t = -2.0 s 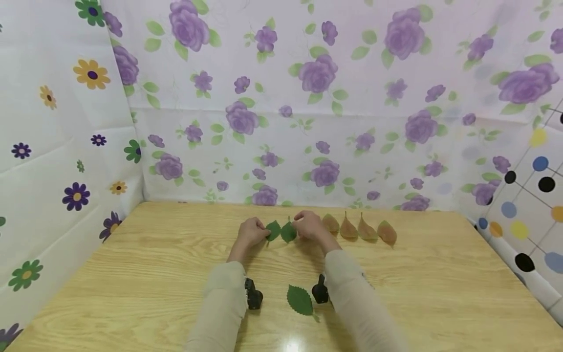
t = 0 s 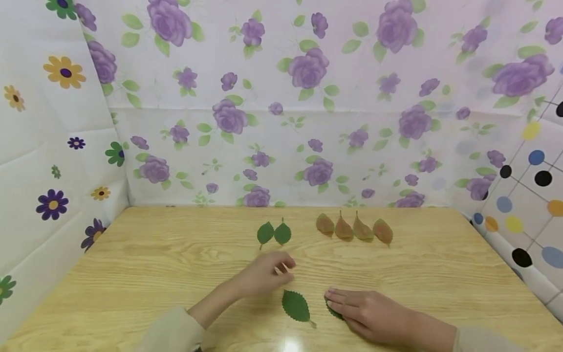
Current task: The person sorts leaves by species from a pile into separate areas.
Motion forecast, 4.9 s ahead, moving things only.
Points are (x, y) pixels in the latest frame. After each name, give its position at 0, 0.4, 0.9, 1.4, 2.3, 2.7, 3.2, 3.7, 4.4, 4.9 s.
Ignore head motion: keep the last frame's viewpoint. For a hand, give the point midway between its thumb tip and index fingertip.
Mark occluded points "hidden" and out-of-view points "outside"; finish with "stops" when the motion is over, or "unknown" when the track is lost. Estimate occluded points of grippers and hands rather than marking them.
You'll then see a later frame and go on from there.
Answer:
serrated green leaf: (296, 306) (299, 307) (299, 306) (296, 296) (217, 233) (202, 232) stops
dark green serrated leaf: (336, 310) (336, 310) (336, 310) (336, 310) (335, 308) (338, 307) (345, 306) (346, 309) (325, 269) (286, 246)
left hand: (290, 267) (295, 299) (291, 301) (289, 293) (216, 231) (199, 232) stops
right hand: (329, 307) (328, 308) (329, 308) (327, 306) (327, 305) (328, 303) (329, 296) (334, 294) (321, 261) (286, 238)

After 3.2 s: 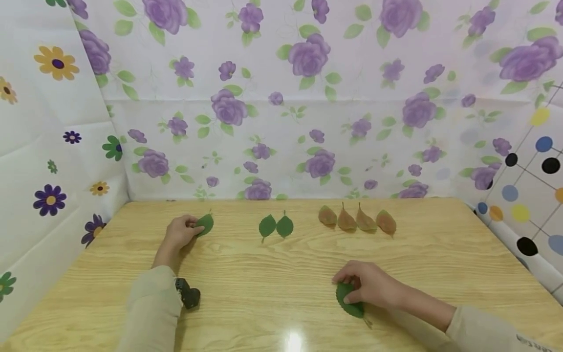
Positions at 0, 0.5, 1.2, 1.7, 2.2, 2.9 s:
dark green serrated leaf: (349, 299) (350, 301) (329, 262) (290, 239) (261, 226) (231, 232)
right hand: (333, 289) (337, 287) (324, 254) (288, 231) (260, 220) (234, 226)

